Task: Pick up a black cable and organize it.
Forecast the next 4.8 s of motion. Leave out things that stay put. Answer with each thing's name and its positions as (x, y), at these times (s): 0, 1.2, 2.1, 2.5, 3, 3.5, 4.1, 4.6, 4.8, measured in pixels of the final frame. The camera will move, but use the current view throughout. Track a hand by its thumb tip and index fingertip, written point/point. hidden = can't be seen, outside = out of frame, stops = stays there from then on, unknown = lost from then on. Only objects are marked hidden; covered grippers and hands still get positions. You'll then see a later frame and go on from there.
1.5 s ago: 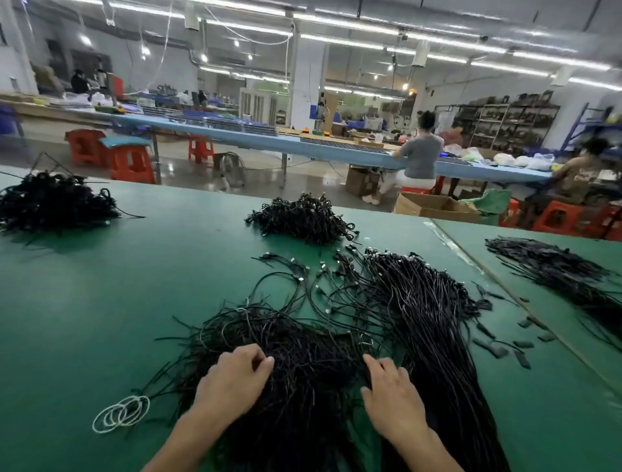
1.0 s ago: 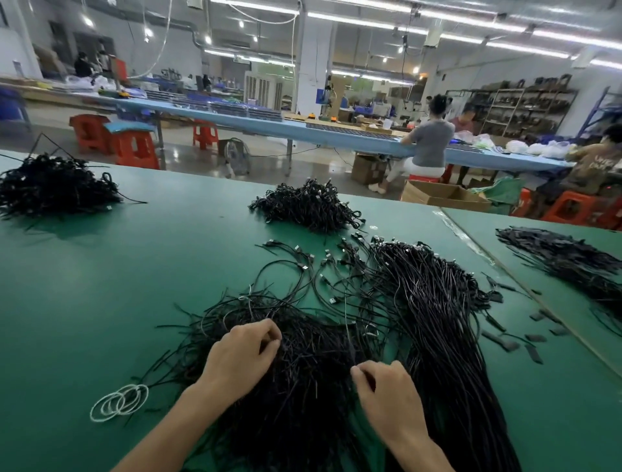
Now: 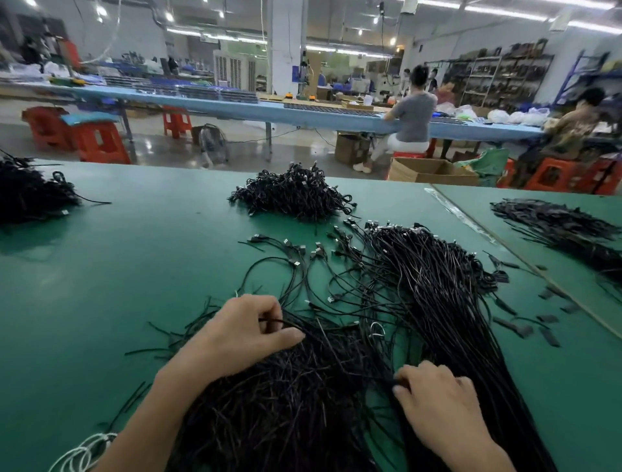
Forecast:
black USB cable: (326, 341) (264, 319) (265, 326) (264, 315) (262, 326) (294, 344) (284, 334) (260, 307) (253, 299)
left hand: (303, 332)/(270, 334) (269, 268)/(285, 296) (283, 290)/(283, 333) (271, 286)/(291, 288) (288, 286)/(277, 322) (301, 306)/(311, 339) (293, 295)/(278, 340) (255, 281)/(275, 316) (249, 279)/(257, 318)
right hand: (392, 372)/(388, 366) (278, 337)/(275, 354) (291, 304)/(292, 319) (271, 347)/(264, 351) (302, 309)/(299, 317) (293, 335)/(293, 338) (287, 314)/(296, 314) (292, 342)/(295, 332) (292, 375)/(291, 362)

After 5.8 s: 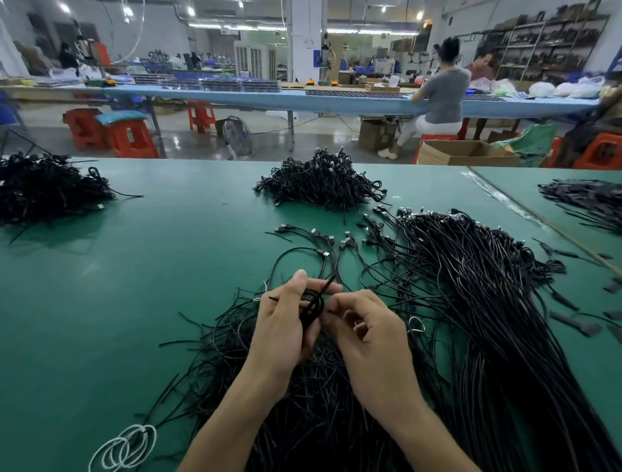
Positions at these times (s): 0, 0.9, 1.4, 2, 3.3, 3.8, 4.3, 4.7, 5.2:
black USB cable: (310, 304) (316, 332) (334, 352) (324, 327) (325, 293) (315, 289) (337, 278) (330, 310) (338, 311)
left hand: (300, 270)/(340, 289) (320, 273)/(326, 343) (365, 384)/(366, 363) (348, 319)/(358, 316) (323, 282)/(336, 299) (299, 269)/(331, 293) (362, 306)/(323, 262) (331, 309)/(328, 296) (334, 285)/(356, 309)
right hand: (322, 316)/(316, 312) (327, 331)/(317, 332) (325, 337)/(321, 346) (340, 306)/(344, 306) (332, 299)/(326, 294) (322, 307)/(336, 301) (350, 291)/(364, 285) (331, 318)/(345, 307) (339, 318)/(367, 311)

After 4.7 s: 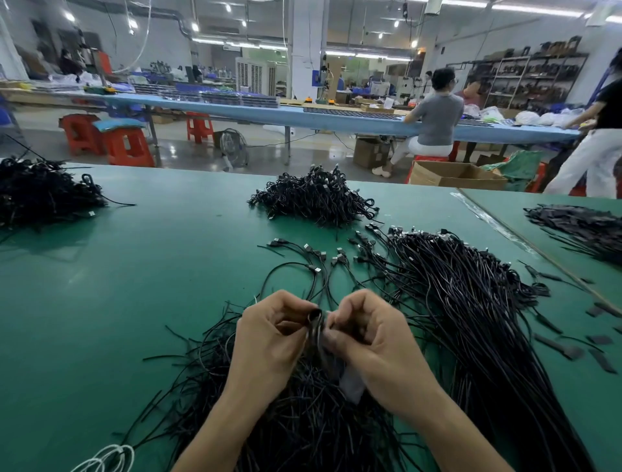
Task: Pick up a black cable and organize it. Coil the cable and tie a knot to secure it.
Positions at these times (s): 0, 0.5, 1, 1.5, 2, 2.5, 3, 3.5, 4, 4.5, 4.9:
black USB cable: (318, 333) (326, 334) (340, 319) (257, 254) (248, 274) stops
black USB cable: hidden hidden hidden hidden (400, 329) (360, 308) (353, 316) (328, 311) (350, 309) (306, 317) (325, 312)
left hand: (321, 327)/(317, 314) (324, 303)/(345, 328) (335, 337)/(339, 349) (261, 266)/(256, 270) (281, 292)/(281, 287) (357, 302)/(334, 326) (353, 311)/(337, 366) (339, 294)/(356, 306) (339, 300)/(327, 350) (281, 264)/(321, 256) (338, 300)/(336, 336)
right hand: (320, 336)/(334, 326) (328, 336)/(356, 330) (336, 335)/(365, 332) (409, 341)/(410, 311) (406, 320)/(401, 319) (368, 308)/(361, 312) (362, 288)/(357, 309) (333, 340)/(334, 357) (364, 296)/(366, 303) (327, 331)/(320, 341) (329, 319)/(333, 320)

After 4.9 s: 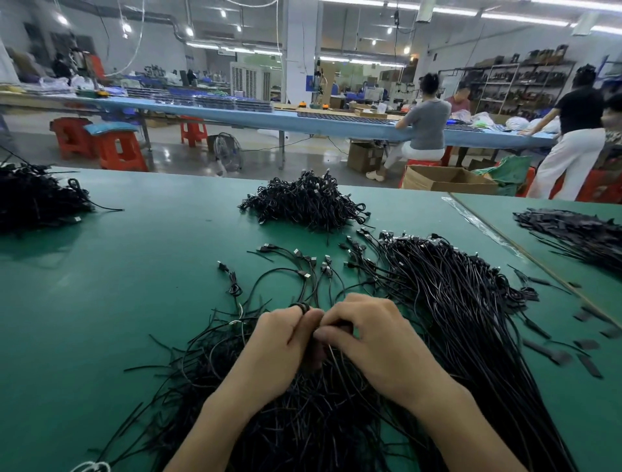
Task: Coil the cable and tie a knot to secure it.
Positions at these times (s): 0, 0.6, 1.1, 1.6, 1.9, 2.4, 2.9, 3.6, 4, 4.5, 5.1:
black USB cable: (309, 321) (289, 330) (312, 351) (320, 347) (310, 343) (275, 308) (277, 312) (300, 318) (307, 335) (323, 368) (330, 372)
left hand: (321, 309)/(321, 346) (284, 284)/(311, 277) (330, 315)/(321, 365) (324, 306)/(318, 356) (309, 300)/(334, 343) (270, 282)/(278, 328) (263, 281)/(288, 331) (285, 284)/(324, 316) (310, 301)/(305, 348) (335, 321)/(338, 365) (357, 379)/(347, 406)
right hand: (313, 329)/(317, 329) (305, 348)/(298, 359) (321, 335)/(333, 332) (323, 330)/(328, 334) (308, 322)/(310, 321) (313, 403)/(336, 401) (341, 314)/(348, 327) (309, 335)/(296, 329) (316, 353)/(310, 355) (328, 346)/(334, 356) (325, 366)/(317, 354)

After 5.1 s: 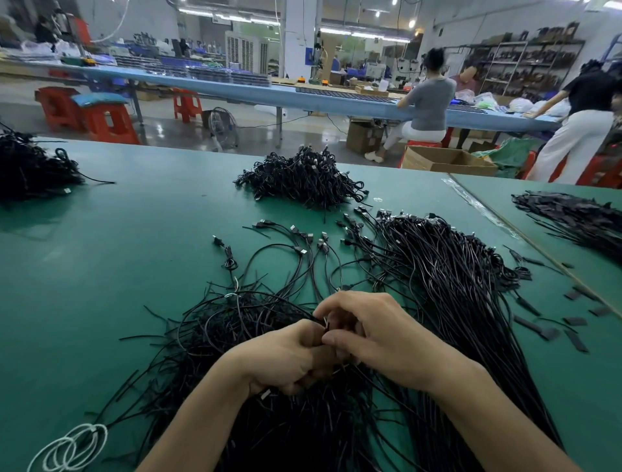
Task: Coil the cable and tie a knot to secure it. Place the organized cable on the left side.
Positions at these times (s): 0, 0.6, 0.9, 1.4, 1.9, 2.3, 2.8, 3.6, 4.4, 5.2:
black USB cable: (326, 341) (326, 343) (326, 334) (323, 284) (323, 288) (329, 283) (320, 285) (325, 290) (247, 248) (212, 253)
black USB cable: hidden hidden hidden hidden hidden hidden hidden hidden (326, 308) (345, 321)
left hand: (351, 348)/(342, 372) (344, 363)/(331, 371) (344, 330)/(360, 331) (338, 293)/(329, 317) (296, 256)/(329, 262) (350, 301)/(326, 293) (302, 259)/(307, 271) (307, 278)/(323, 278) (256, 254)/(238, 242) (249, 267)/(232, 263)
right hand: (320, 335)/(312, 323) (329, 337)/(315, 324) (329, 311)/(322, 299) (335, 285)/(341, 282) (327, 303)/(350, 301) (338, 287)/(362, 287) (326, 300)/(344, 295) (327, 301)/(348, 300) (334, 309)/(337, 301) (352, 322)/(350, 324)

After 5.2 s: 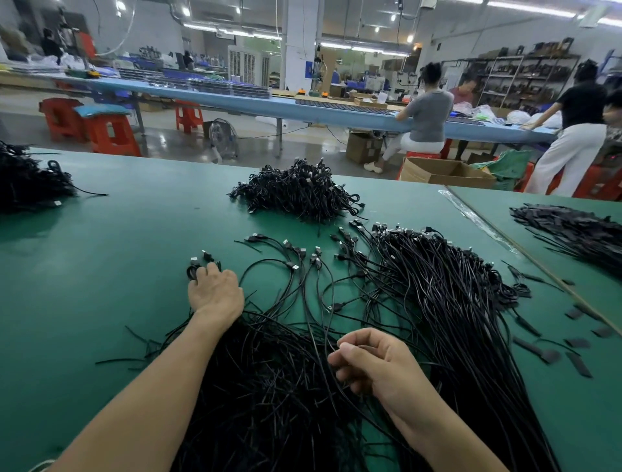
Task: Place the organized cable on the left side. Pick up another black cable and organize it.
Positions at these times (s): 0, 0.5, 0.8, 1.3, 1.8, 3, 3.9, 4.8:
black USB cable: (332, 346) (334, 348) (331, 347) (324, 309) (369, 314) (332, 271) (296, 307) (304, 277)
left hand: (238, 283)/(222, 280) (241, 283)/(232, 282) (246, 266)/(245, 275) (332, 310)/(339, 310) (304, 318)/(300, 322) (310, 297)/(275, 342) (296, 275)/(280, 337) (293, 278)/(278, 342)
right hand: (340, 347)/(338, 349) (340, 351)/(337, 352) (337, 350)/(334, 351) (328, 305)/(313, 321) (449, 273)/(417, 271) (367, 251)/(351, 281) (293, 303)/(297, 310) (329, 252)/(313, 265)

